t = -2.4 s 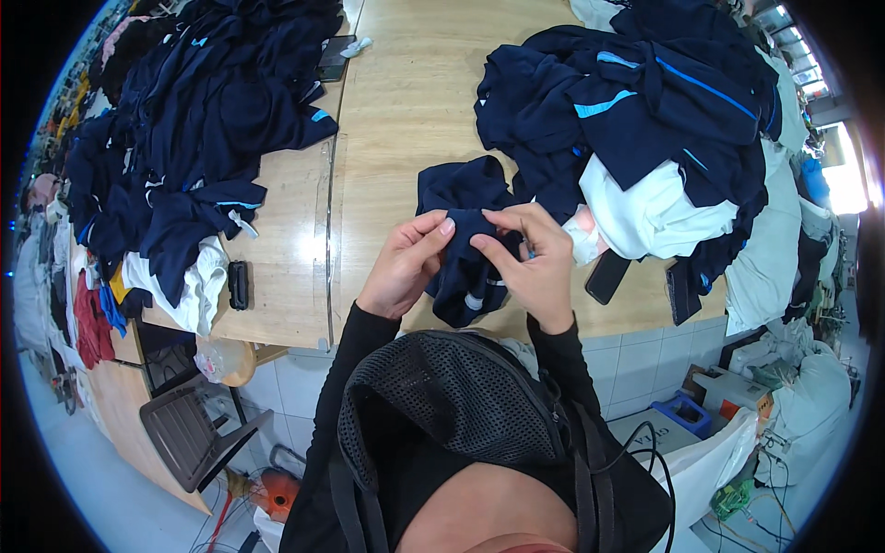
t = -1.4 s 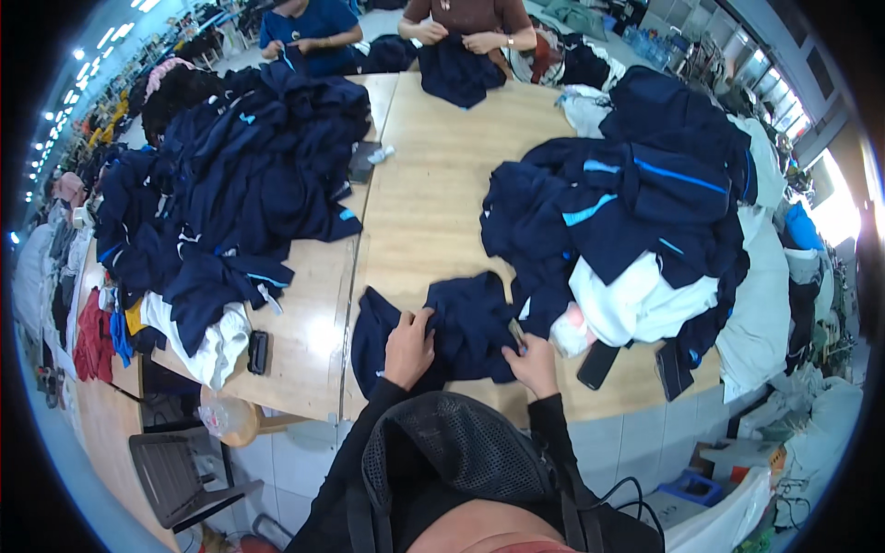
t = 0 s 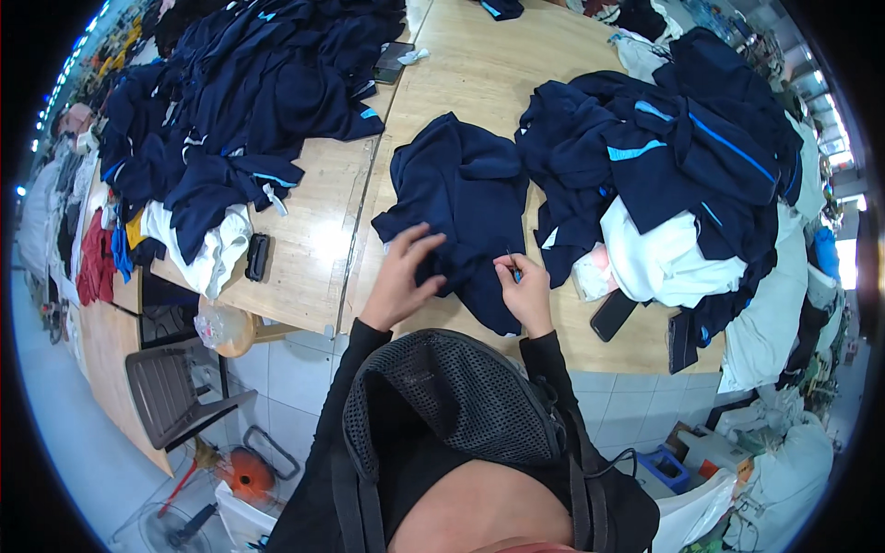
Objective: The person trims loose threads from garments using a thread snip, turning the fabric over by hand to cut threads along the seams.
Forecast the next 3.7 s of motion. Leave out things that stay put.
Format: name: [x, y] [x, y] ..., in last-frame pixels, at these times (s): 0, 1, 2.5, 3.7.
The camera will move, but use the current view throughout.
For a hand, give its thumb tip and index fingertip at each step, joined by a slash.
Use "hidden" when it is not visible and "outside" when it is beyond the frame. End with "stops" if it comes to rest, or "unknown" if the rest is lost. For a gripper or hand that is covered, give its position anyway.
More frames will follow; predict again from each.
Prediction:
navy shorts with white trim: [459, 207] [431, 194] [437, 209] [433, 210]
blue-handled thread snip: [514, 268] [545, 261] [593, 264] [589, 279]
left hand: [439, 279]/[441, 237] [476, 258]/[472, 238] [377, 239]/[389, 228] [398, 243]/[434, 203]
right hand: [501, 266]/[502, 263] [533, 249]/[527, 254] [579, 251]/[581, 238] [590, 267]/[579, 237]

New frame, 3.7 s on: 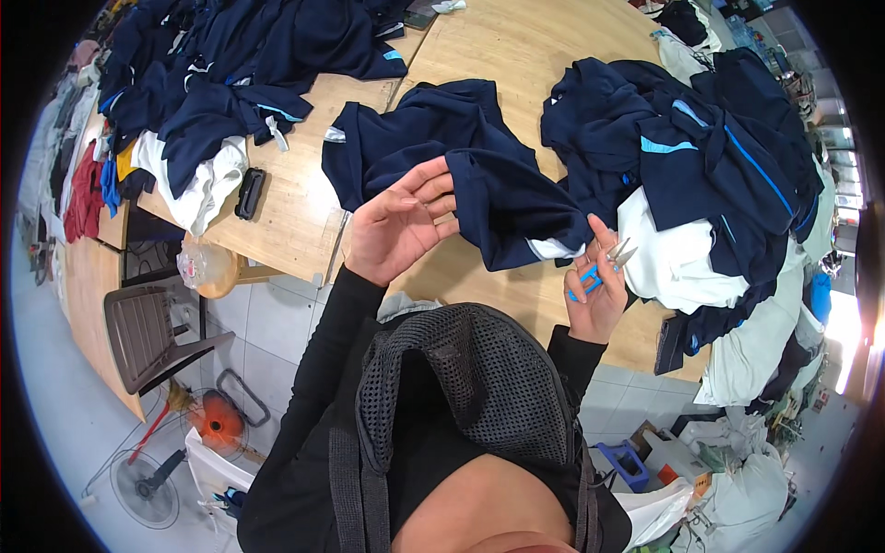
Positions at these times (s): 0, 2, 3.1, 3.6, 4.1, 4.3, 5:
navy shorts with white trim: [454, 166] [442, 159] [445, 161] [444, 160] [510, 149] stops
blue-handled thread snip: [604, 267] [550, 240] [549, 240] [550, 240] [628, 235] [708, 202] [702, 222]
right hand: [608, 255]/[601, 222] [531, 230]/[534, 221] [529, 231]/[535, 220] [529, 231]/[535, 220] [620, 217]/[615, 207] [706, 185]/[710, 171] [710, 208]/[702, 197]

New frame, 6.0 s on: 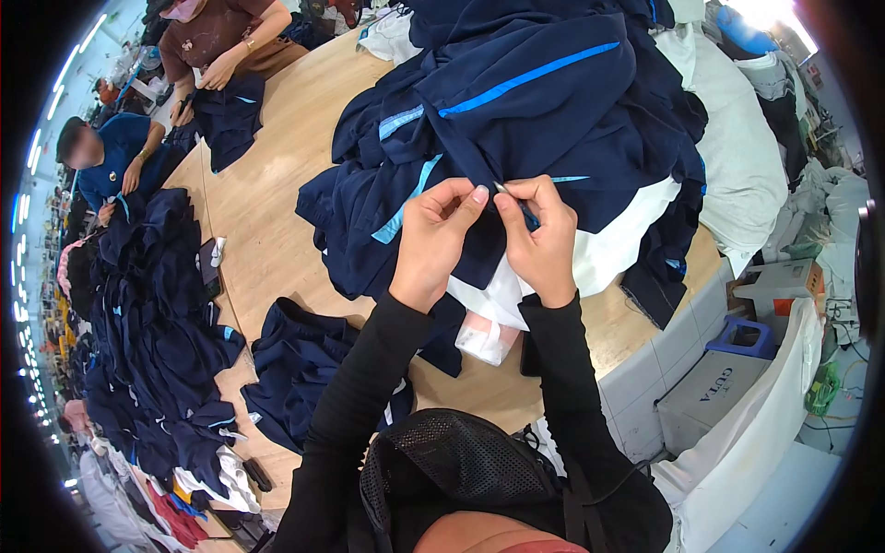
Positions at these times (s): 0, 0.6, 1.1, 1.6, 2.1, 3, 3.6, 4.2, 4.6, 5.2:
navy shorts with white trim: [304, 366] [304, 366] [304, 366] [304, 366] [304, 366] [304, 366] [304, 366] [295, 401] [294, 266] [470, 182]
blue-handled thread snip: [520, 205] [517, 207] [533, 276] [542, 328] [409, 222] [411, 224] [409, 356] [349, 404] [718, 139] [380, 383]
navy garment with tapered light blue stripes: [481, 200] [481, 198] [473, 201] [463, 206] stops
left hand: [483, 191]/[487, 197] [473, 192]/[482, 194] [464, 201]/[475, 197] [369, 415]/[333, 380] [371, 404]/[339, 386] [371, 408]/[340, 390] [370, 407]/[340, 389] [335, 422]/[291, 429] [337, 419]/[291, 428] [349, 407]/[306, 399]
right hand: [498, 196]/[511, 192] [497, 198]/[505, 191] [511, 201]/[516, 185] [519, 316]/[516, 309] [390, 219]/[399, 209] [391, 218]/[399, 211] [386, 354]/[396, 358] [348, 409]/[348, 398] [642, 58]/[662, 1] [376, 392]/[374, 394]

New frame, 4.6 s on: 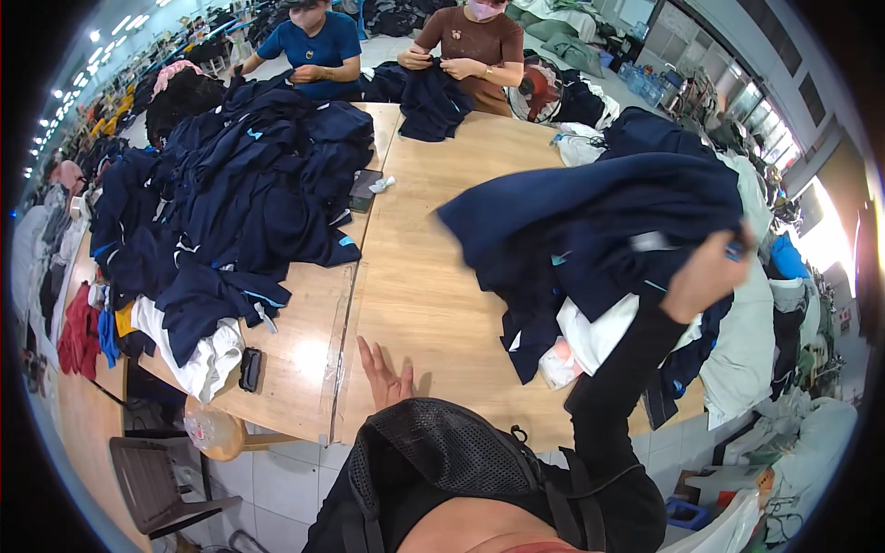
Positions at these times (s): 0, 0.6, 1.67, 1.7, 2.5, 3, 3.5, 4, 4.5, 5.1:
navy shorts with white trim: [602, 221] [645, 249] stops
blue-handled thread snip: [734, 249] [460, 359] [429, 343] [422, 341] [434, 327] [448, 322] [437, 328] [448, 321] [519, 345] [501, 385]
navy shorts with light blue trim: [321, 228] [321, 228] [321, 228] [321, 228] [313, 233] [298, 232] [290, 239] [300, 245] [412, 334] [422, 349]
left hand: [410, 365]/[376, 343] [416, 365]/[390, 334] [393, 406]/[378, 375] [395, 399]/[374, 368] [309, 266]/[308, 262] [371, 317]/[371, 307] [337, 247]/[283, 234] [338, 282]/[338, 287] [418, 368]/[415, 359] [383, 380]/[391, 349]
right hand: [724, 224]/[733, 214] [453, 364]/[447, 366] [432, 343]/[426, 337] [426, 339]/[419, 330] [423, 316]/[426, 318] [439, 312]/[436, 316] [426, 320]/[423, 322] [438, 312]/[433, 318] [514, 335]/[501, 332] [481, 381]/[481, 378]

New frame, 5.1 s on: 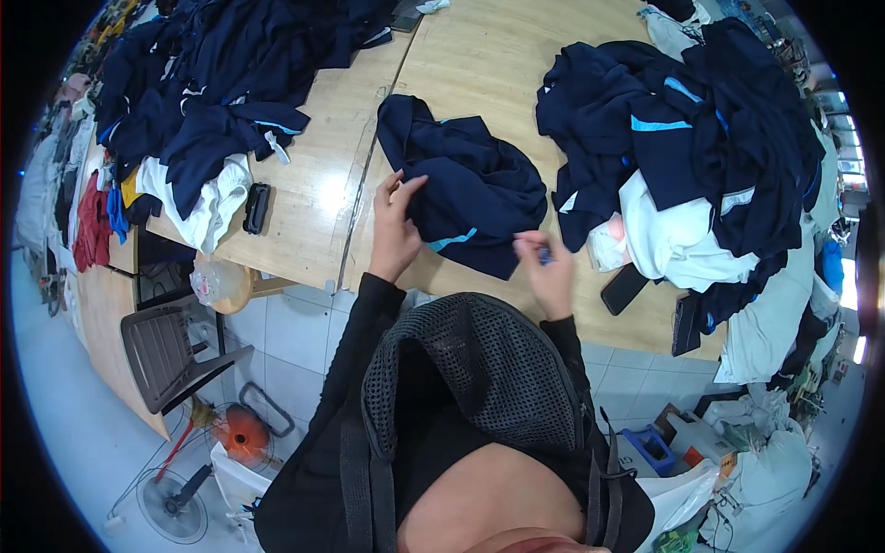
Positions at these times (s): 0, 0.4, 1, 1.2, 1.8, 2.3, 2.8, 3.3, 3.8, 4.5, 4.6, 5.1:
blue-handled thread snip: [542, 253] [565, 241] [503, 239] [493, 229] [627, 260] [646, 248] [611, 252] [627, 246] [659, 257] [640, 266] [609, 253] [634, 255]
navy shorts with light blue trim: [463, 187] [466, 179] [464, 178] [466, 180] [498, 194] [495, 196] [492, 178] [502, 191] [505, 187] [493, 183] [494, 184] [510, 178]
left hand: [407, 220]/[423, 184] [453, 183]/[447, 175] [425, 204]/[412, 189] [419, 196]/[416, 198] [360, 151]/[377, 156] [341, 162]/[363, 163] [362, 170]/[373, 157] [450, 202]/[453, 160] [423, 213]/[419, 191] [371, 237]/[363, 228] [397, 232]/[391, 224] [401, 188]/[399, 184]
right hand: [522, 242]/[522, 238] [551, 230]/[545, 226] [485, 232]/[491, 222] [479, 226]/[488, 213] [640, 229]/[635, 226] [647, 243]/[641, 238] [616, 223]/[616, 217] [621, 224]/[621, 223] [660, 234]/[653, 242] [630, 246]/[627, 242] [601, 238]/[597, 235] [623, 238]/[616, 236]

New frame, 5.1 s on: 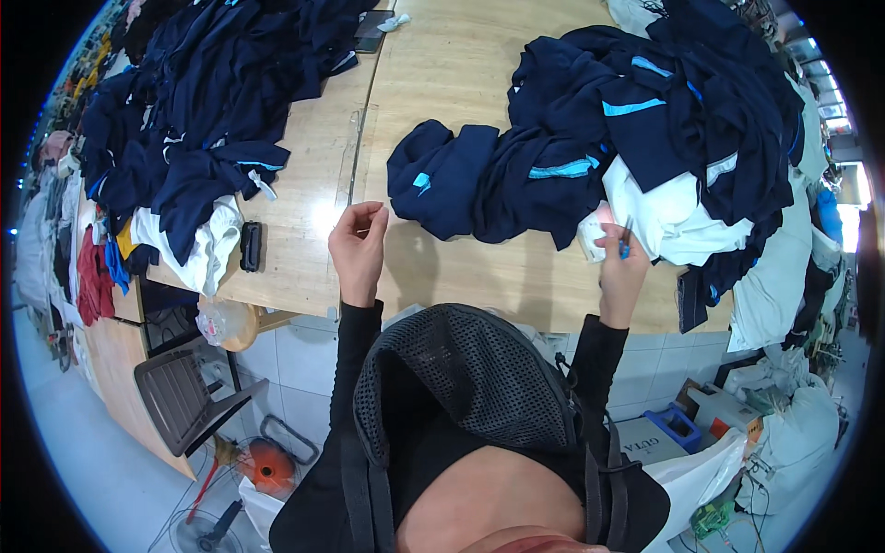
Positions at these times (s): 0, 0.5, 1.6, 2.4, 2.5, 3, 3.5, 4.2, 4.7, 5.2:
blue-handled thread snip: [625, 239] [482, 210] [573, 223] [602, 235] [601, 239] [614, 236] [608, 223] [529, 216] stops
navy shorts with light blue trim: [491, 182] [486, 180] [495, 204] [485, 200] [487, 206] [490, 213] [508, 187] [503, 174] stops
left hand: [386, 209]/[384, 205] [427, 219]/[425, 216] [427, 213]/[454, 203] [325, 210]/[350, 193] [317, 214]/[344, 199] [314, 201]/[345, 197] [417, 184]/[427, 177] [460, 198]/[457, 173] [468, 204]/[454, 170] [473, 214]/[458, 173]
right hand: [611, 225]/[604, 223] [458, 215]/[472, 207] [564, 207]/[558, 201] [605, 220]/[602, 218] [609, 224]/[604, 223] [620, 223]/[611, 226] [606, 199]/[587, 191] [493, 211]/[496, 203] [490, 215]/[496, 217] [495, 215]/[499, 216]

